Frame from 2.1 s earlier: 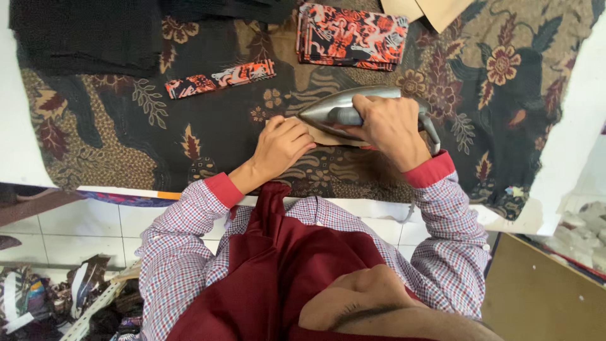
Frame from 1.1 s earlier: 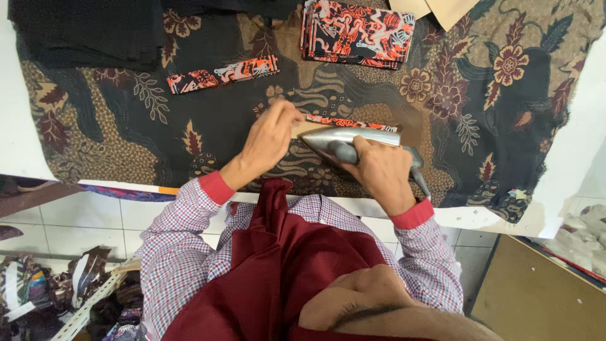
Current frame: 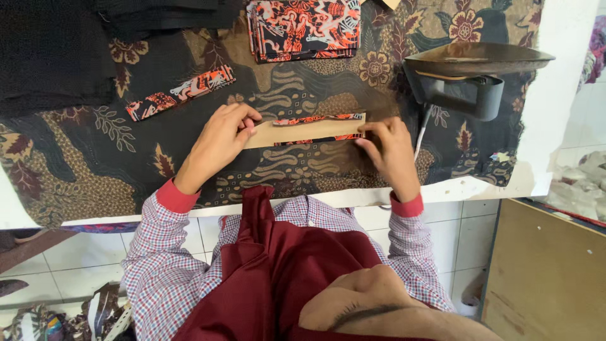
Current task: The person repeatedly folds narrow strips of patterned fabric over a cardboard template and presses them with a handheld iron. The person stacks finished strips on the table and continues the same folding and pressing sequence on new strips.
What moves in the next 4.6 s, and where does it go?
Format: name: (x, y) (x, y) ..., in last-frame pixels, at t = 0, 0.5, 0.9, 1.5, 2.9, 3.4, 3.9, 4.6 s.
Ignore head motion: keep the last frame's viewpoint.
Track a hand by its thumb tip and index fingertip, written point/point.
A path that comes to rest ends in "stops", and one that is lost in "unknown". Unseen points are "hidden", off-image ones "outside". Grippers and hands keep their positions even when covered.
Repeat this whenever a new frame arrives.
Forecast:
grey and silver clothes iron: (469, 78) (469, 78) (469, 78) (469, 78) (469, 78) (469, 78) (411, 134) (390, 136)
long tan cardboard template: (303, 133) (220, 137) (182, 149) stops
orange and black patterned fabric strip: (320, 130) (321, 130) (318, 129) (321, 130) (328, 128) (320, 129) (324, 128) (307, 130)
left hand: (253, 129)/(256, 120) (157, 136)/(165, 129) (288, 158)/(291, 150) (304, 146)/(306, 136) (314, 140)/(328, 127) (319, 143)/(336, 123) (317, 144)/(335, 125) (287, 132)/(276, 127)
right hand: (360, 141)/(367, 129) (355, 137)/(359, 133) (353, 151)/(345, 142) (339, 146)/(344, 132) (354, 127)/(366, 128) (426, 122)/(447, 124) (405, 140)/(430, 132) (377, 146)/(399, 138)

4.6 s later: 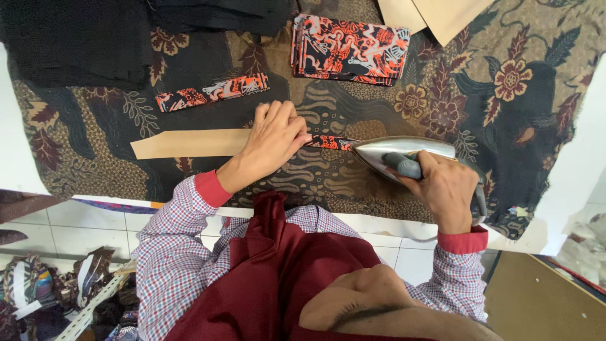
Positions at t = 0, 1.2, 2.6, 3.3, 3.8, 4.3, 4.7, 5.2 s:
grey and silver clothes iron: (413, 163) (354, 149) (513, 123) stops
orange and black patterned fabric strip: (329, 142) (298, 136) (339, 143) (211, 88) stops
orange and black patterned fabric strip: (350, 49) (350, 49) (350, 49) (350, 49) (345, 41) (350, 44) (360, 47) (330, 148)
left hand: (309, 141)/(299, 134) (292, 131)/(290, 123) (310, 141)/(309, 137) (168, 94)/(163, 92) (296, 82)/(302, 68) (316, 56)/(321, 54) (331, 42)/(332, 39) (288, 159)/(288, 147)
right hand: (395, 170)/(418, 165) (338, 162)/(360, 153) (401, 159)/(413, 141) (250, 70)/(252, 65) (367, 69)/(365, 50) (372, 82)/(378, 59) (382, 70)/(386, 56) (368, 166)/(364, 156)

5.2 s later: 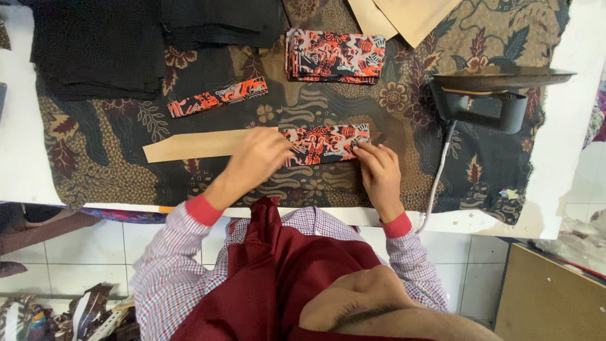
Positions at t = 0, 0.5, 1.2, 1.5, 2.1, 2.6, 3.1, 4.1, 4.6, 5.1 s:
long tan cardboard template: (210, 144) (240, 157) (316, 152) (316, 151) (318, 151) (320, 152) (323, 154) (319, 154) stops
orange and black patterned fabric strip: (325, 144) (331, 152) (331, 140) (331, 140) (333, 141) (333, 142) (337, 144) (347, 145) (347, 166) (349, 157)
left hand: (286, 154)/(285, 143) (259, 154)/(259, 149) (284, 147)/(281, 135) (284, 147)/(279, 135) (319, 175)/(323, 166) (324, 174)/(321, 160) (316, 161)/(323, 149) (322, 161)/(347, 136) (335, 151)/(347, 135) (342, 174)/(349, 147)
right hand: (362, 158)/(357, 147) (346, 177)/(354, 160) (375, 151)/(390, 143) (373, 152)/(389, 143) (366, 169)/(362, 157) (362, 167)/(365, 162) (361, 166)/(366, 147) (361, 166)/(361, 142) (364, 166)/(366, 133) (366, 168)/(365, 152)

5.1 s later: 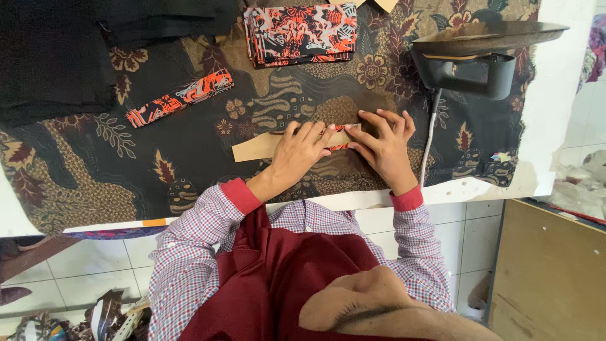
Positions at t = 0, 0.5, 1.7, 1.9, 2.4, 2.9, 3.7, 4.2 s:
grey and silver clothes iron: (476, 57) (475, 54) (316, 121) (325, 114) (374, 158) (320, 157) (358, 115) (322, 113)
long tan cardboard template: (298, 141) (299, 139) (291, 144) (294, 140) (297, 141) (278, 139) (292, 143) (286, 146)
orange and black patterned fabric strip: (333, 135) (330, 134) (318, 145) (327, 144) (309, 129) (308, 130) (296, 135) (305, 151)
left hand: (328, 154)/(331, 124) (328, 150)/(333, 127) (286, 161)/(281, 153) (283, 156)/(280, 153) (283, 151)/(277, 149) (266, 144)/(266, 135) (267, 145)/(268, 133) (264, 152)/(262, 140)
right hand: (352, 145)/(349, 128) (462, 79)/(480, 73) (304, 134)/(325, 118) (314, 127)/(337, 112) (365, 172)/(378, 157) (311, 171)/(330, 160) (346, 128)/(364, 113) (315, 130)/(328, 113)

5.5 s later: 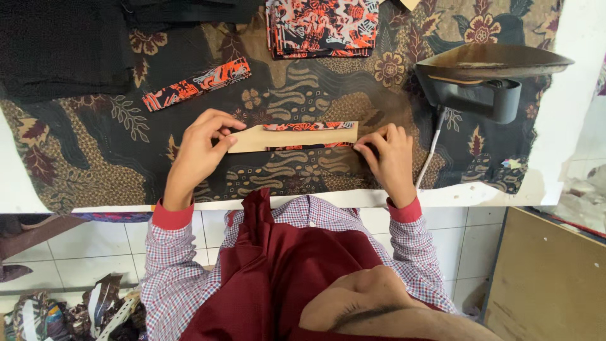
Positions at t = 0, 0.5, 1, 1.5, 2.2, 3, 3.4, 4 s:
grey and silver clothes iron: (481, 80) (481, 80) (481, 80) (481, 80) (481, 80) (481, 80) (485, 83) (399, 137)
long tan cardboard template: (294, 137) (290, 137) (207, 140) (197, 146) stops
orange and black patterned fabric strip: (310, 133) (307, 133) (331, 135) (329, 132) (332, 130) (344, 130) (341, 131) (325, 133)
left hand: (234, 139)/(241, 126) (230, 138)/(237, 128) (183, 142)/(183, 133) (310, 156)/(318, 144) (311, 132)/(315, 124) (327, 143)/(345, 125) (324, 145)/(342, 125) (311, 139)/(315, 123)
right hand: (355, 146)/(362, 140) (344, 149)/(352, 143) (368, 148)/(372, 140) (352, 152)/(355, 138) (367, 130)/(374, 130) (374, 128)/(389, 130) (480, 105)/(493, 103) (380, 151)/(406, 143)

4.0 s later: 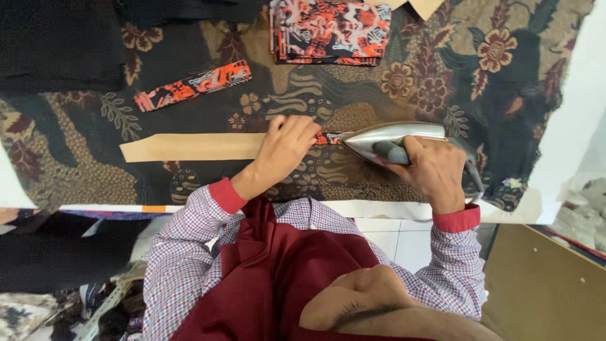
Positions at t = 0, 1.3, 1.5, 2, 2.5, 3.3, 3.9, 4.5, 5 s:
grey and silver clothes iron: (402, 147) (387, 145) (363, 142) (351, 134) (451, 105) (492, 62) stops
orange and black patterned fabric strip: (328, 138) (301, 137) (289, 139) (280, 143) (330, 143) (251, 144) (156, 108) (180, 110) (180, 110)
left hand: (313, 145)/(318, 128) (294, 137)/(283, 136) (290, 135)/(283, 131) (282, 140)/(286, 131) (299, 137)/(296, 125) (233, 126)/(229, 122) (142, 93)/(135, 89) (303, 47)/(307, 34) (309, 30)/(307, 26)
right hand: (382, 160)/(408, 153) (367, 157)/(388, 147) (344, 157)/(363, 147) (331, 151)/(353, 142) (449, 111)/(462, 107) (317, 113)/(315, 107) (227, 64)/(232, 52) (365, 58)/(364, 37) (356, 56)/(366, 35)

